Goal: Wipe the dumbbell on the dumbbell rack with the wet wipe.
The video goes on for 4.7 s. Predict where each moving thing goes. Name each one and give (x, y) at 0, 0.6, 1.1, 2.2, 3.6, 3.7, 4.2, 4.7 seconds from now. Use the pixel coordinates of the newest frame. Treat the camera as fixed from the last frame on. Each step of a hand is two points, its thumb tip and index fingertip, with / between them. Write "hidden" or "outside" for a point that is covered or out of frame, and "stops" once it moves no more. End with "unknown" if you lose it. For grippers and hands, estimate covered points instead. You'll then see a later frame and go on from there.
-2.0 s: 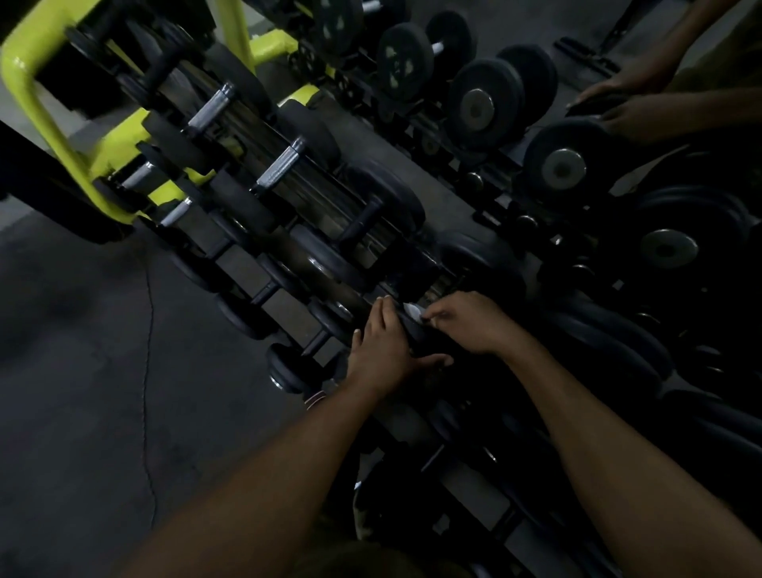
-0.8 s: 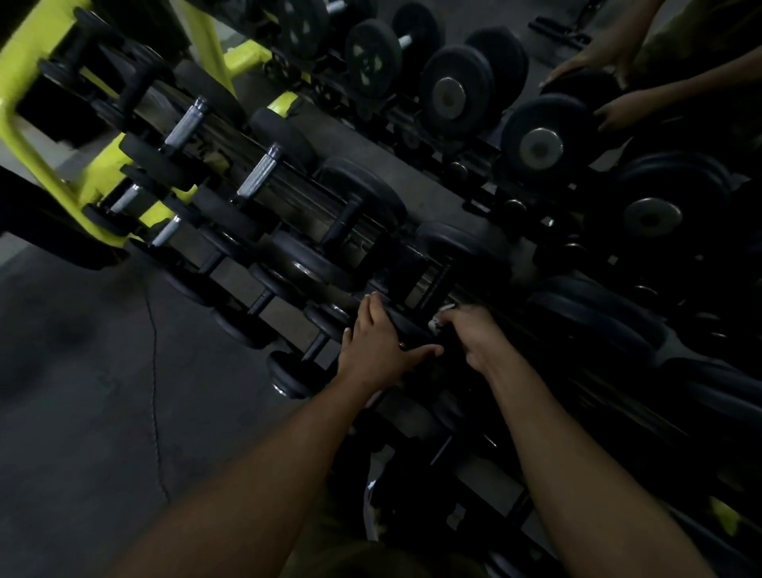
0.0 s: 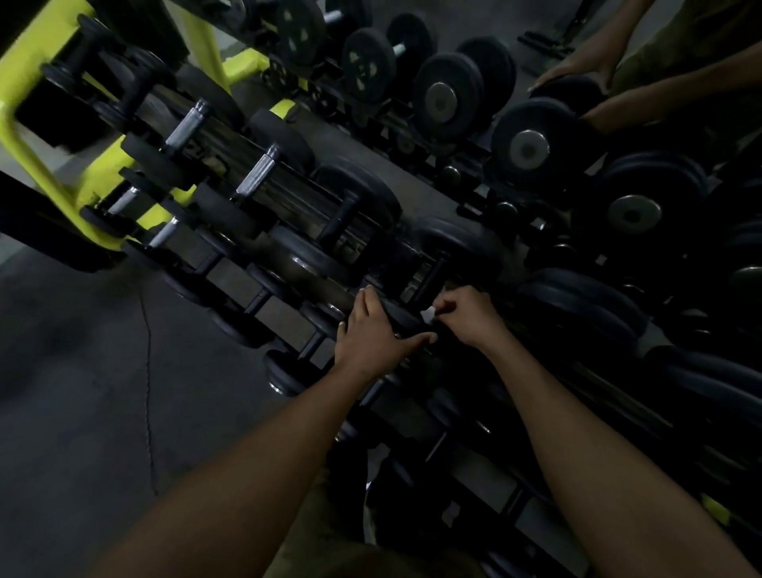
white wet wipe: (429, 315) (378, 246) (318, 219) (333, 197) (353, 223) (338, 244) (312, 226) (332, 246)
left hand: (435, 334)/(367, 283) (353, 280)/(304, 240) (326, 260)/(278, 216) stops
right hand: (440, 318)/(433, 317) (387, 257)/(382, 243) (324, 220)/(321, 206) (340, 219)/(334, 207) (353, 225)/(345, 225) (339, 242)/(334, 235) (336, 246)/(330, 229) (326, 245)/(329, 247)

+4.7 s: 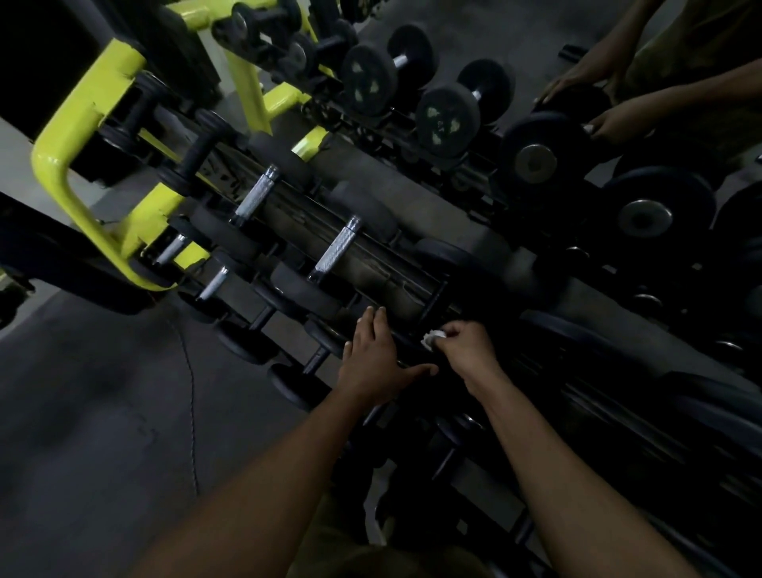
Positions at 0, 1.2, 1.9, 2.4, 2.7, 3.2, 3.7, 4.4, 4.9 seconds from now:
white wet wipe: (432, 340) hidden (440, 323) (427, 289) (435, 333) (419, 302) (395, 316) (298, 249) (330, 225)
left hand: (434, 367)/(377, 304) (434, 367)/(378, 304) (434, 367)/(379, 304) (434, 367)/(378, 304) (434, 367)/(378, 305) (436, 366)/(378, 304) (422, 363)/(384, 305) (306, 298)/(277, 257) (311, 296)/(275, 253)
right hand: (425, 338)/(430, 341) (410, 322)/(410, 322) (440, 336)/(434, 327) (437, 327)/(442, 302) (433, 339)/(431, 343) (425, 311)/(433, 301) (411, 315)/(404, 322) (305, 254)/(301, 245) (338, 248)/(331, 233)

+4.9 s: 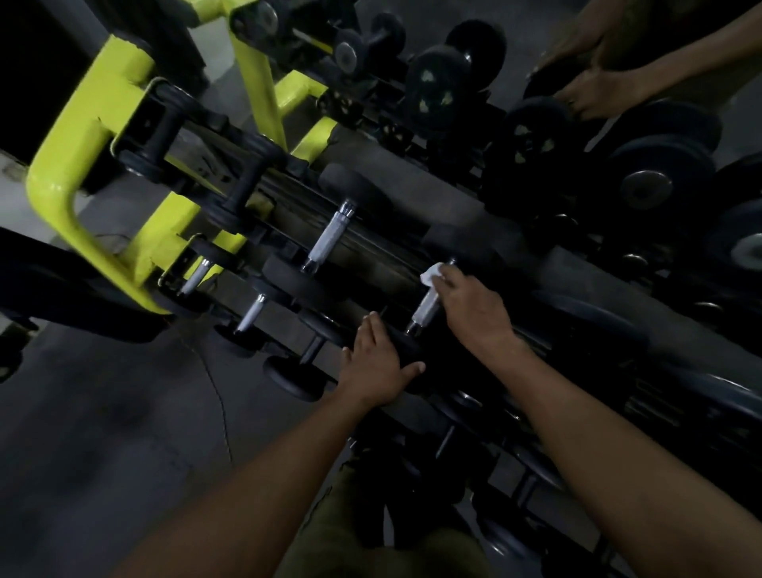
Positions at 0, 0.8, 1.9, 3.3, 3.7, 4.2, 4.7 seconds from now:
white wet wipe: (432, 275) (420, 301) (429, 339) (457, 280) (456, 294) (438, 269) (417, 306)
right hand: (445, 302)/(432, 283) (444, 319)/(413, 301) (432, 344)/(423, 338) (454, 280)/(453, 279) (448, 299)/(456, 291) (445, 318)/(439, 275) (421, 314)/(417, 292)

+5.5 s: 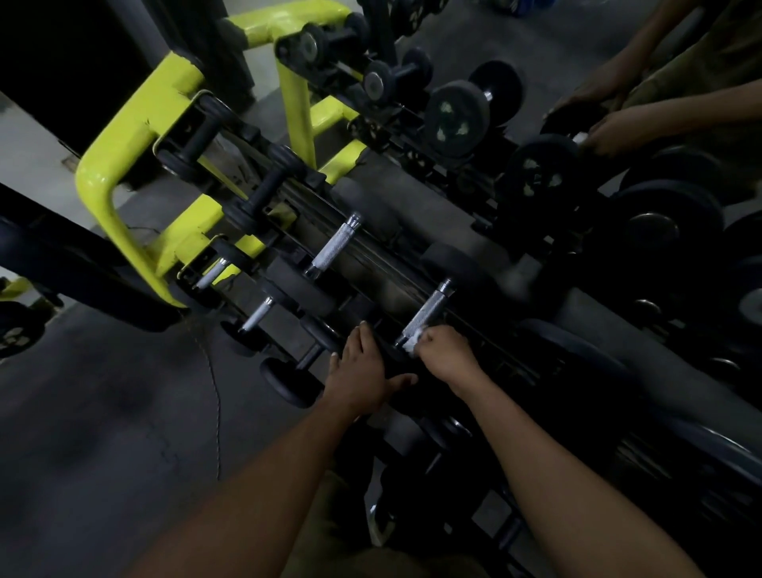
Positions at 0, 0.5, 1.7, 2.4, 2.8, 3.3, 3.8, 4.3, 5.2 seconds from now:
white wet wipe: (414, 341) (404, 322) (434, 287) (441, 314) (417, 343) (433, 319) (411, 338) (337, 266) (323, 241)
left hand: (416, 373)/(359, 319) (416, 374)/(361, 317) (417, 374)/(360, 318) (416, 373)/(359, 318) (416, 375)/(360, 318) (416, 375)/(359, 318) (412, 377)/(360, 320) (304, 284)/(278, 247) (313, 293)/(269, 249)
right hand: (413, 350)/(418, 358) (422, 351)/(399, 331) (429, 300)/(430, 292) (439, 329)/(442, 320) (410, 355)/(403, 351) (427, 327)/(432, 320) (403, 348)/(410, 352) (334, 270)/(340, 267) (333, 250)/(331, 234)

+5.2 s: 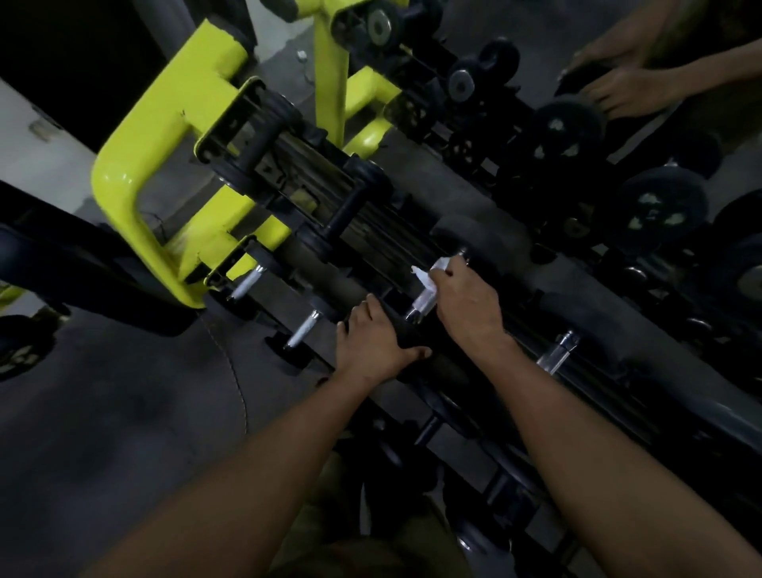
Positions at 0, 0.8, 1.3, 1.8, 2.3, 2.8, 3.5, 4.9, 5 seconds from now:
white wet wipe: (429, 284) (439, 295) (446, 279) (424, 306) (443, 268) (403, 298) (424, 321) (461, 279) (460, 276)
right hand: (441, 295)/(438, 275) (443, 304)/(443, 307) (450, 292)/(456, 284) (440, 315)/(436, 312) (447, 300)/(446, 263) (405, 300)/(413, 303) (420, 324)/(422, 329) (462, 292)/(463, 268) (460, 291)/(459, 265)

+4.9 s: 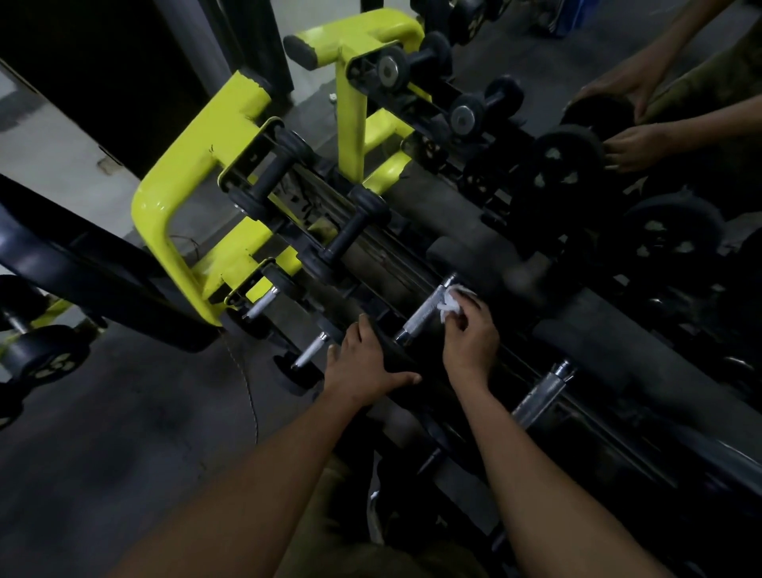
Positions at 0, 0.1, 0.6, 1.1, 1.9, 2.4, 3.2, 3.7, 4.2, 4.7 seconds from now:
white wet wipe: (450, 303) (450, 300) (430, 280) (392, 316) (417, 343) (435, 326) (421, 329) (411, 308) (342, 239) (318, 241)
left hand: (419, 375)/(359, 309) (419, 376)/(359, 309) (420, 375)/(359, 310) (419, 376)/(360, 311) (419, 373)/(358, 310) (420, 375)/(359, 309) (419, 374)/(358, 309) (397, 361)/(350, 320) (325, 282)/(296, 259) (328, 272)/(302, 245)
right hand: (451, 315)/(452, 291) (449, 315)/(448, 288) (430, 298)/(430, 286) (393, 327)/(389, 334) (419, 356)/(421, 343) (431, 335)/(449, 312) (408, 331)/(420, 330) (404, 307)/(410, 304) (343, 241)/(336, 239) (322, 251)/(315, 251)

